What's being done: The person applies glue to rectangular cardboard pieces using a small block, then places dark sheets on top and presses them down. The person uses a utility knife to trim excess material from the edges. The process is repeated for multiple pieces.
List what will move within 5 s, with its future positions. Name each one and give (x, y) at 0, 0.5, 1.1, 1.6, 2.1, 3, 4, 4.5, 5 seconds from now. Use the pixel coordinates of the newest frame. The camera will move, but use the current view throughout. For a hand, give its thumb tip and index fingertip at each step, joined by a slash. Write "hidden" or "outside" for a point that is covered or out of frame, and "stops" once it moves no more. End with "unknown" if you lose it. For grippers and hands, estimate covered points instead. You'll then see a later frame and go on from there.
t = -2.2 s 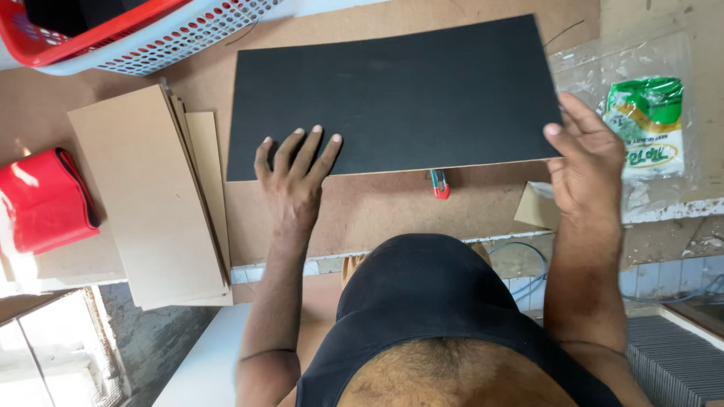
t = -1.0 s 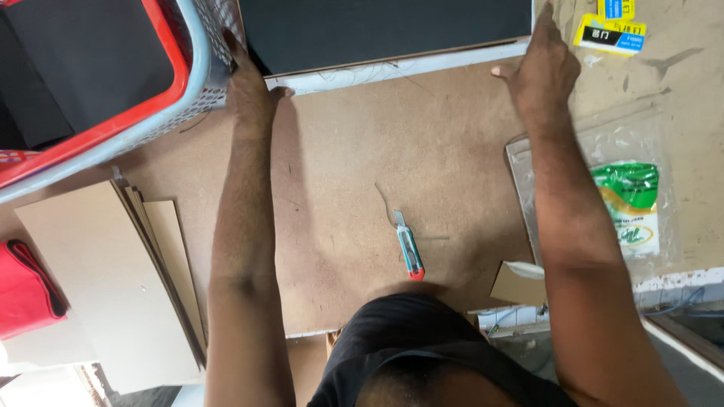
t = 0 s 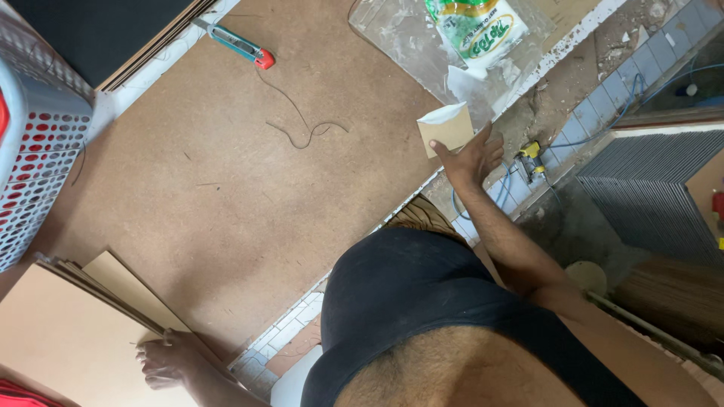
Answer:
small square glue spreader: (446, 129) (488, 115) (478, 102) (459, 137) (434, 118) (434, 176) (303, 236) (315, 281) (345, 231)
tan rectangular cardboard piece: (74, 345) (82, 321) (244, 228) (276, 222) (285, 212) (287, 235) (318, 197) (306, 205) (262, 215)
left hand: (171, 331)/(157, 355) (184, 328)/(178, 344) (258, 294)/(254, 289) (309, 277)/(306, 252) (314, 275)/(309, 248) (311, 301)/(295, 283) (230, 281)/(210, 256) (234, 282)/(210, 260) (263, 288)/(254, 301)
right hand: (430, 147)/(485, 120) (501, 121)/(504, 111) (495, 119)/(490, 104) (473, 136)/(472, 136) (444, 128)/(448, 128) (443, 188)/(434, 172) (308, 265)/(301, 255) (318, 294)/(314, 285) (348, 246)/(345, 238)

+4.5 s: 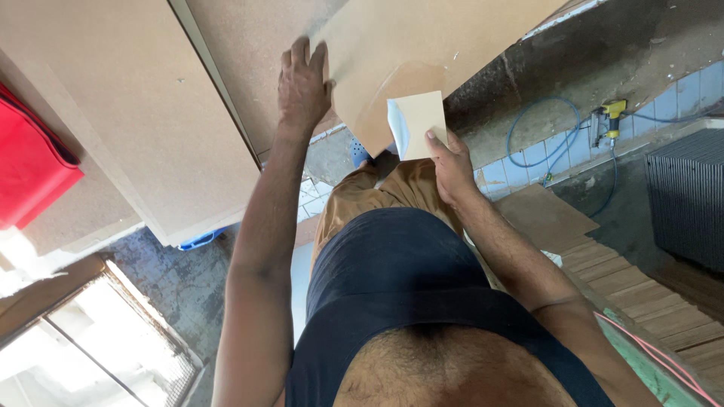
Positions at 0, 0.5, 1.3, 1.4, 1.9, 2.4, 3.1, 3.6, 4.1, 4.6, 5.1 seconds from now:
small square glue spreader: (416, 125) (490, 74) (401, 92) (366, 138) (367, 142) (546, 50) (469, 102) (424, 70) (344, 134) outside (421, 1)
tan rectangular cardboard piece: (424, 40) (374, 28) (387, 26) (385, 25) (385, 15) (417, 21) (449, 20) (443, 26) (441, 20) (443, 20) (432, 26)
left hand: (334, 87)/(321, 44) (364, 107)/(346, 119) (342, 78)/(324, 23) (342, 78)/(324, 24) (345, 76)/(328, 25) (328, 68)/(304, 44) (339, 72)/(310, 23) (345, 74)/(314, 25) (342, 70)/(312, 24) (324, 68)/(315, 24) (322, 72)/(312, 32)
right hand: (430, 135)/(425, 125) (500, 88)/(495, 80) (411, 112)/(409, 104) (386, 136)/(385, 129) (387, 143)/(385, 141) (556, 62)/(552, 54) (475, 113)/(478, 96) (437, 96)/(432, 82) (365, 146)/(361, 138) (456, 24)/outside (424, 12)/(422, 2)

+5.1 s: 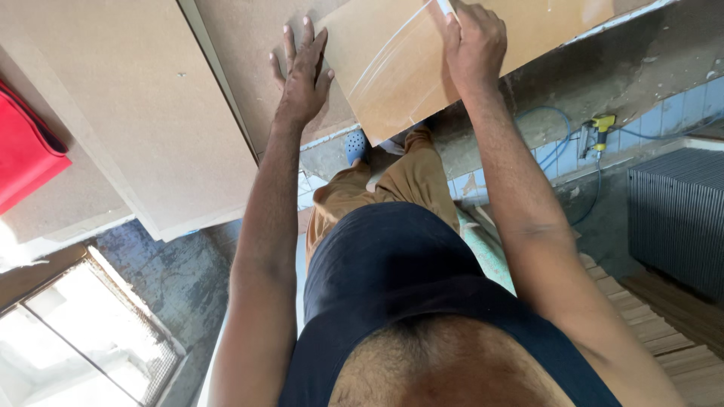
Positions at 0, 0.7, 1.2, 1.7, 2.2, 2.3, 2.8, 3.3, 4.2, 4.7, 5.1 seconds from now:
small square glue spreader: (446, 7) (388, 151) (510, 95) (454, 134) (431, 133) (425, 137) (476, 125) (562, 65) (484, 28) (401, 107) (406, 100)
tan rectangular cardboard piece: (452, 34) (443, 34) (426, 43) (433, 40) (438, 42) (435, 47) (441, 26) (415, 32) (405, 21) stops
left hand: (331, 77)/(322, 33) (334, 69)/(329, 27) (374, 132)/(366, 128) (391, 105)/(388, 56) (394, 94)/(393, 60) (389, 89)/(394, 61) (394, 89)/(404, 62) (352, 93)/(290, 47) (340, 120)/(287, 101) (339, 122)/(281, 104) (341, 123)/(282, 105)
right hand: (447, 19)/(447, 8) (411, 153)/(408, 147) (516, 110)/(509, 98) (448, 149)/(446, 138) (437, 149)/(436, 139) (431, 150)/(434, 147) (474, 145)/(473, 135) (565, 77)/(555, 72) (491, 55)/(491, 55) (415, 108)/(416, 104) (419, 82)/(423, 85)

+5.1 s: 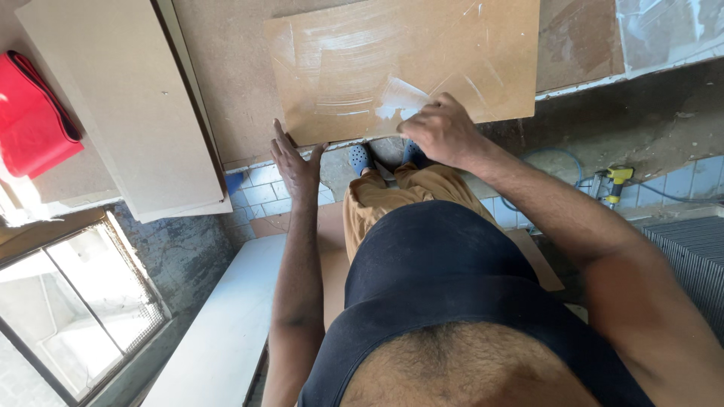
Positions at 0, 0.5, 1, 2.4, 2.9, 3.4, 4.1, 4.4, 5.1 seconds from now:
small square glue spreader: (387, 135) (428, 124) (490, 120) outside stops
tan rectangular cardboard piece: (402, 66) (407, 63) (411, 66) (311, 1) stops
flexible black sheet: hidden hidden hidden hidden hidden outside (440, 59) (449, 128) (382, 138)
left hand: (328, 146)/(273, 121) (327, 145)/(272, 117) (328, 144)/(270, 117) outside unknown
right hand: (404, 120)/(408, 122) (441, 137)/(442, 137) (482, 133)/(480, 130) (525, 151)/(522, 152) (498, 231)/(500, 236) (546, 58)/(568, 44) (523, 74)/(504, 55) (603, 40)/(612, 37) (494, 65)/(503, 65)

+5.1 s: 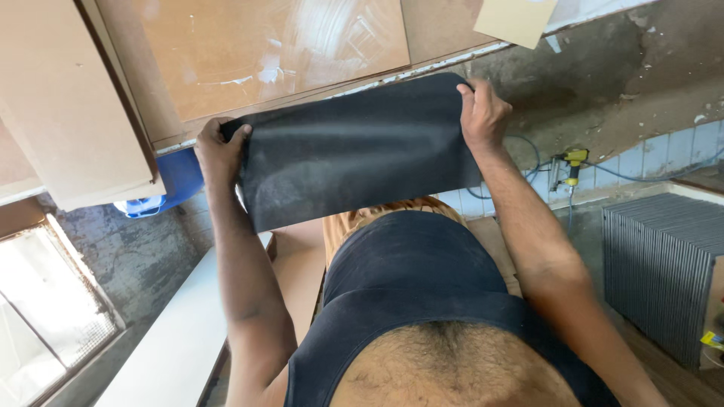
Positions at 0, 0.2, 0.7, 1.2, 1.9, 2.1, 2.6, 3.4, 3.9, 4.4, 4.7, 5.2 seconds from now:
flexible black sheet: (356, 149) (342, 149) (325, 116) (315, 80) (318, 71) (319, 69) (325, 67) (338, 72) (360, 84) (361, 86) (364, 68) (364, 68)
left hand: (249, 127)/(237, 126) (231, 133)/(227, 133) (200, 100)/(196, 94) (186, 52)/(187, 51) (190, 41)/(193, 45) (189, 41)/(191, 45) (192, 40)/(195, 48) (214, 64)/(197, 64) (253, 163)/(250, 163) (256, 159)/(250, 159) (324, 108)/(297, 82) (337, 79)/(313, 46)
right hand: (461, 84)/(470, 84) (437, 87)/(446, 83) (447, 60)/(450, 60) (443, 6)/(448, 7) outside outside outside (474, 28)/(483, 21) (482, 131)/(487, 128) (485, 127)/(488, 125) (391, 110)/(421, 64) (412, 55)/(466, 8)

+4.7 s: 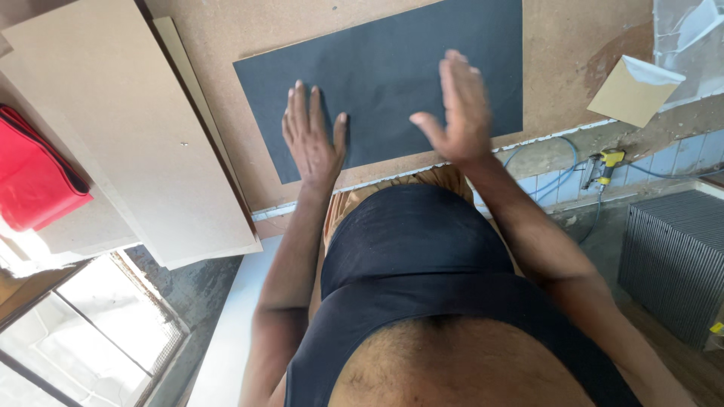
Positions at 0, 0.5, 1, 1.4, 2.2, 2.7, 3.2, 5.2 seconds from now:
left hand: (342, 114)/(312, 88) (354, 82)/(328, 49) (294, 82)/(244, 53) (305, 76)/(258, 44) (418, 110)/(394, 62) (292, 123)/(256, 100) (329, 78)/(293, 42) (390, 86)/(397, 55)
right hand: (416, 115)/(447, 64) (432, 53)/outside (434, 39)/outside (372, 107)/(404, 47) (469, 60)/(526, 16) (469, 60)/(531, 19) (346, 112)/(349, 49) outside

